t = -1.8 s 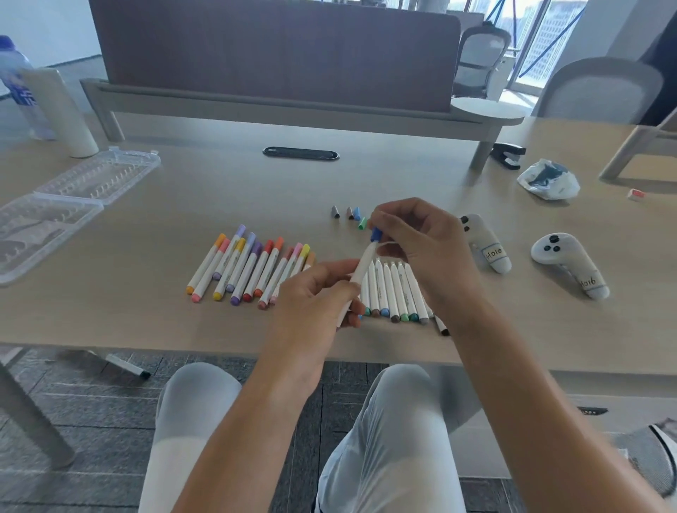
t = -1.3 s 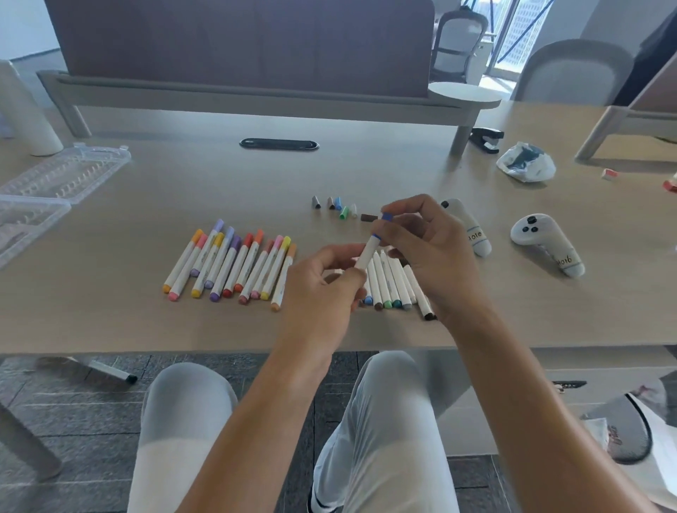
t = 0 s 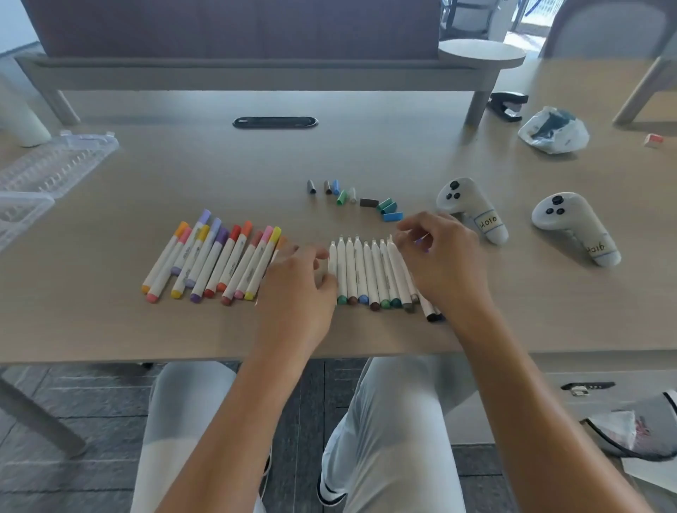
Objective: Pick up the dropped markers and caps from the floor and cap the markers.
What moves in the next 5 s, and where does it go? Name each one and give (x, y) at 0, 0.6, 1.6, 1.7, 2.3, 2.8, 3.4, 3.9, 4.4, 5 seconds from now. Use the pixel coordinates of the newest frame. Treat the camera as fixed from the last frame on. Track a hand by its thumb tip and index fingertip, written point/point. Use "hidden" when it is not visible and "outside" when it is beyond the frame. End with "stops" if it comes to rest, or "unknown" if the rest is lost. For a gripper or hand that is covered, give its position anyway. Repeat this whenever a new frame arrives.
sky blue marker: (332, 264) (331, 253) (348, 244) (352, 244) (314, 263) (316, 264) (329, 277) hidden hidden (321, 297)
sky blue cap: (392, 217) (385, 213) (381, 203) (384, 196) (341, 224) (333, 227) (332, 249) hidden hidden hidden
mint green marker: (342, 272) (342, 272) (342, 272) (342, 272) (342, 272) (342, 272) (342, 272) (344, 245) (345, 239) (335, 196)
left hand: (326, 267)/(325, 248) (328, 249)/(328, 249) (347, 232)/(357, 222) (351, 246)/(360, 234) (319, 265)/(324, 248) (322, 261)/(329, 247) (336, 263)/(325, 246) (344, 244)/(334, 248) (341, 232)/(333, 239) (329, 206)/(336, 200)
right hand: (402, 230)/(398, 227) (393, 203)/(388, 201) (390, 201)/(376, 193) (392, 197)/(379, 187) (351, 221)/(345, 209) (338, 215)/(334, 205) (386, 222)/(381, 220) (396, 217)/(389, 219) (401, 218)/(395, 223) (385, 215)/(380, 223)

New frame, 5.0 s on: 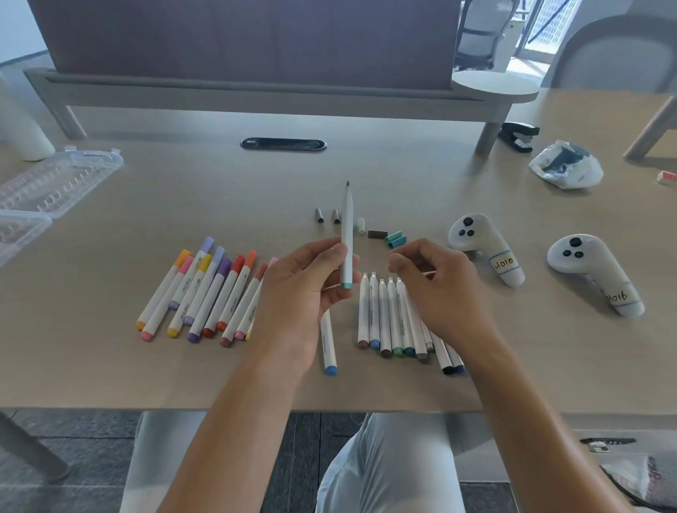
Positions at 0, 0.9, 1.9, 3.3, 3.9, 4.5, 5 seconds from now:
mint green marker: (347, 237) (351, 220) (340, 240) (347, 212) (347, 209) (363, 230) (377, 295)
mint green cap: (394, 237) (394, 237) (394, 237) (394, 237) (393, 238) (418, 257) (430, 229)
teal cap: (398, 242) (401, 241) (414, 277) (403, 254) stops
left hand: (341, 247)/(349, 243) (347, 230)/(353, 224) (340, 263)/(349, 239) (348, 228)/(353, 212) (347, 224)/(351, 208) (364, 246)/(369, 226) (367, 307)/(378, 290)
right hand: (398, 255)/(392, 263) (384, 242)/(408, 236) (400, 296)/(423, 266) (394, 255)/(406, 240) (384, 240)/(398, 231) (407, 278)/(427, 247) (422, 257)/(436, 221)

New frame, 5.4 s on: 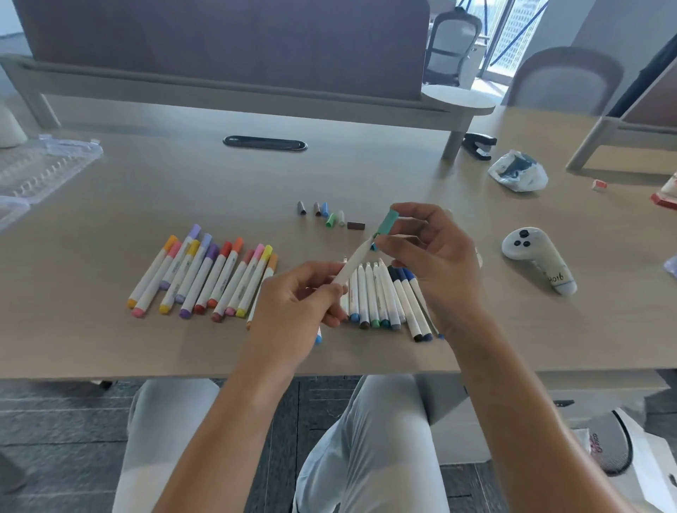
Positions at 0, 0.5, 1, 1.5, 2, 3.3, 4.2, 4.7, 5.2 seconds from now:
mint green marker: (344, 275) (336, 272) (346, 274) (328, 286) hidden (316, 314) stops
mint green cap: (388, 222) (364, 231) (366, 234) (333, 258) (320, 269) stops
brown marker: (344, 292) (344, 292) (344, 292) (344, 292) (347, 274) (299, 217) (293, 213) (320, 236) (334, 266)
brown cap: (317, 208) (317, 208) (317, 208) (317, 208) (317, 208) (317, 208) (315, 189) (338, 193) (354, 204)
left hand: (338, 286)/(348, 270) (328, 282)/(340, 268) (340, 280)/(354, 266) (336, 280)/(327, 266) (348, 275)/(340, 275) (296, 221)/(299, 223) (291, 218)/(292, 216) (315, 246)/(319, 241) (329, 265)/(338, 255)
right hand: (379, 241)/(393, 212) (361, 244)/(369, 223) (392, 255)/(372, 225) (401, 253)/(395, 236) (418, 262)/(412, 253) (345, 225)/(343, 213) (311, 195)/(315, 189) (339, 196)/(339, 182) (354, 215)/(354, 199)

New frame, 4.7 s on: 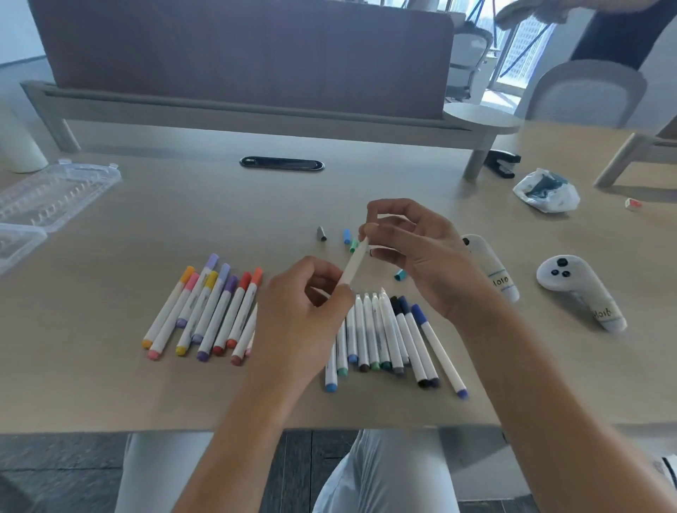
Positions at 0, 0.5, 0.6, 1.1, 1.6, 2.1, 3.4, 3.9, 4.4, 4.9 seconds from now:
brown marker: (348, 273) (367, 311) (367, 311) (358, 288) (379, 248) (355, 243) (361, 316) (382, 312) (435, 330) (414, 325)
brown cap: (367, 225) (388, 242) (389, 243) (414, 255) (398, 260) hidden hidden hidden (396, 269) (396, 269)
dark brown cap: (379, 253) (379, 253) (379, 253) (379, 253) (379, 253) (376, 254) (380, 261) (407, 267) (445, 264) (424, 265)
left hand: (344, 285)/(348, 281) (361, 307)/(370, 297) (361, 306)/(372, 297) (351, 292)/(358, 281) (373, 250)/(379, 240) (349, 246)/(357, 235) (355, 312)/(367, 301) (376, 321)/(382, 306) (434, 326)/(439, 311) (417, 321)/(420, 306)
right hand: (369, 230)/(368, 214) (387, 253)/(386, 234) (386, 262)/(388, 233) (406, 251)/(414, 247) (389, 261)/(401, 256) (382, 252)/(378, 248) (397, 259)/(387, 237) (412, 275)/(412, 255) (454, 270)/(446, 249) (439, 271)/(428, 249)

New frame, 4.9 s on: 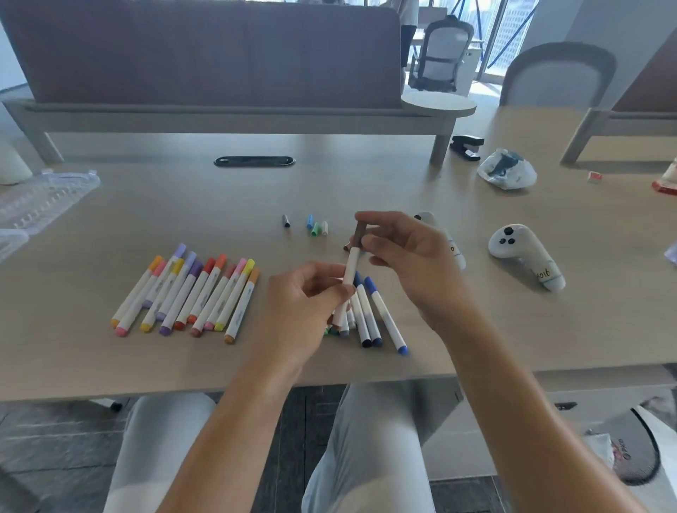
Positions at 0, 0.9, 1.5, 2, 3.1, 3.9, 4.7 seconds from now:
brown marker: (346, 286) (310, 248) (302, 242) (307, 245) (323, 278) (409, 317) (389, 325)
brown cap: (347, 246) (347, 246) (347, 245) (347, 243) (336, 231) hidden (364, 289)
dark brown cap: (359, 234) (349, 229) (335, 235) (325, 239) stops
grey marker: (341, 305) (341, 305) (341, 305) (341, 305) (341, 305) (341, 305) (334, 290)
left hand: (351, 283)/(352, 269) (307, 250)/(309, 237) (298, 243)/(299, 230) (302, 244)/(304, 231) (318, 278)/(326, 265) (319, 292)/(326, 286) (338, 287)/(326, 276)
right hand: (371, 237)/(359, 218) (351, 225)/(348, 215) (328, 238)/(331, 224) (340, 245)/(349, 242) (342, 223)/(339, 221) (392, 273)/(392, 269) (387, 281)/(390, 275)

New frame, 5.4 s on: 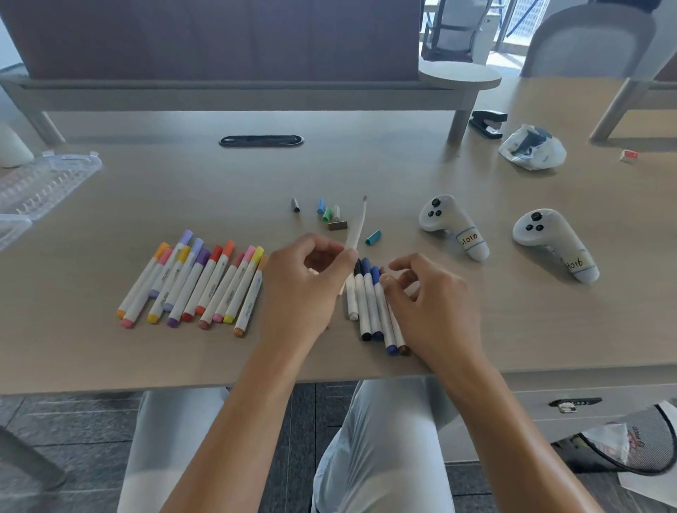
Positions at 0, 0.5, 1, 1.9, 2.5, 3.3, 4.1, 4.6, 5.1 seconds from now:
grey marker: (354, 243) (289, 220) (278, 189) (250, 187) (280, 201) (303, 250) (395, 306) (397, 315) (397, 315)
grey cap: (295, 205) (295, 205) (295, 205) (295, 205) (314, 151) (331, 195) (395, 255) (391, 271) (391, 271)
pale beige marker: (352, 296) (352, 296) (352, 296) (352, 296) (352, 296) (352, 296) (352, 296) (341, 273) (338, 238)
left hand: (352, 250)/(349, 253) (288, 220)/(293, 223) (278, 190)/(284, 192) (248, 190)/(254, 188) (281, 208)/(288, 196) (311, 252)/(314, 233) (338, 284)/(332, 281) (348, 272)/(332, 280) (337, 244)/(335, 250)
right hand: (389, 273)/(390, 267) (366, 239)/(367, 231) (337, 217)/(350, 207) (291, 210)/(292, 191) (313, 164)/(311, 142) (332, 214)/(337, 182) (389, 264)/(390, 247) (401, 267)/(402, 256) (385, 280)/(391, 268)

